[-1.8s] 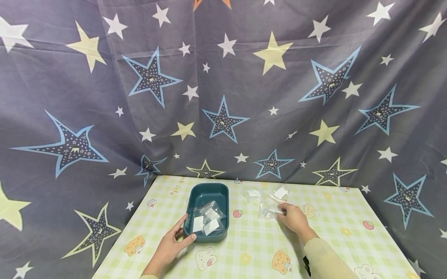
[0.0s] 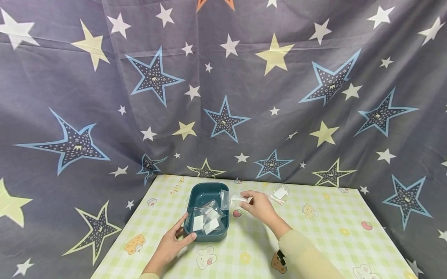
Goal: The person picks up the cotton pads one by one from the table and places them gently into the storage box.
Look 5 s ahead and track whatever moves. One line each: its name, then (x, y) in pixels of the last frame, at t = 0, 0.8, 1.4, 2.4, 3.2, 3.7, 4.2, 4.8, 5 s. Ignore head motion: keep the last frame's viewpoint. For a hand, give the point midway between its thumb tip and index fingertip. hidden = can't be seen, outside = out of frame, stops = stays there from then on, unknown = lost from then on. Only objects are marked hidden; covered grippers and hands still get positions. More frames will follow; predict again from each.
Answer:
cotton pad in clear bag: (234, 200) (213, 215) (211, 223) stops
right hand: (235, 198) (215, 211) (211, 216) (212, 214) (255, 201) (278, 198) (273, 202) (271, 203) (274, 200)

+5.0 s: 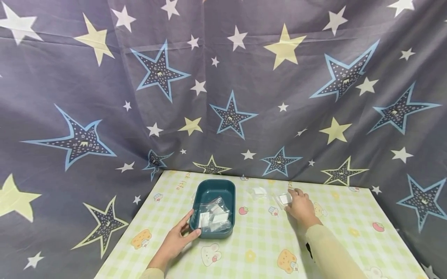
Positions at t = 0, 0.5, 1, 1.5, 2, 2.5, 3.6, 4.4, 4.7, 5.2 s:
cotton pad in clear bag: (284, 199) (281, 200) (284, 201) (283, 195) (264, 189) (237, 188) (216, 214) stops
right hand: (281, 198) (282, 204) (286, 204) (285, 198) (267, 193) (242, 191) (219, 206) (235, 199) (251, 195) (264, 198)

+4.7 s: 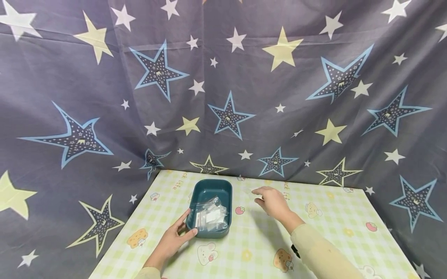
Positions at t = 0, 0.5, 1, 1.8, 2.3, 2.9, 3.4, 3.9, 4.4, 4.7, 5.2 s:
cotton pad in clear bag: (256, 191) (256, 191) (256, 191) (256, 193) (260, 202) (267, 210) (266, 210) (266, 212) (264, 209) (260, 208) (255, 208)
right hand: (247, 195) (261, 198) (254, 199) (255, 202) (262, 211) (267, 214) (262, 212) (266, 212) (262, 208) (260, 207) (255, 207)

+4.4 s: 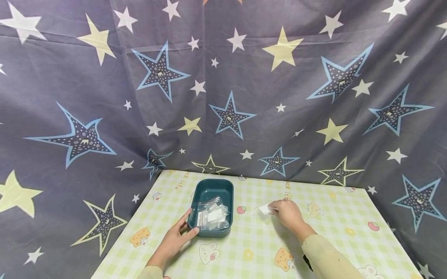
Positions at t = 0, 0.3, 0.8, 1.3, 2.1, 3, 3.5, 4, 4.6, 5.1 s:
cotton pad in clear bag: (265, 208) (261, 208) (257, 208) (250, 207) (241, 202) (221, 193) (213, 193) (211, 203) stops
right hand: (264, 207) (261, 207) (257, 206) (250, 205) (241, 200) (221, 191) (213, 190) (214, 193) (230, 189) (257, 193)

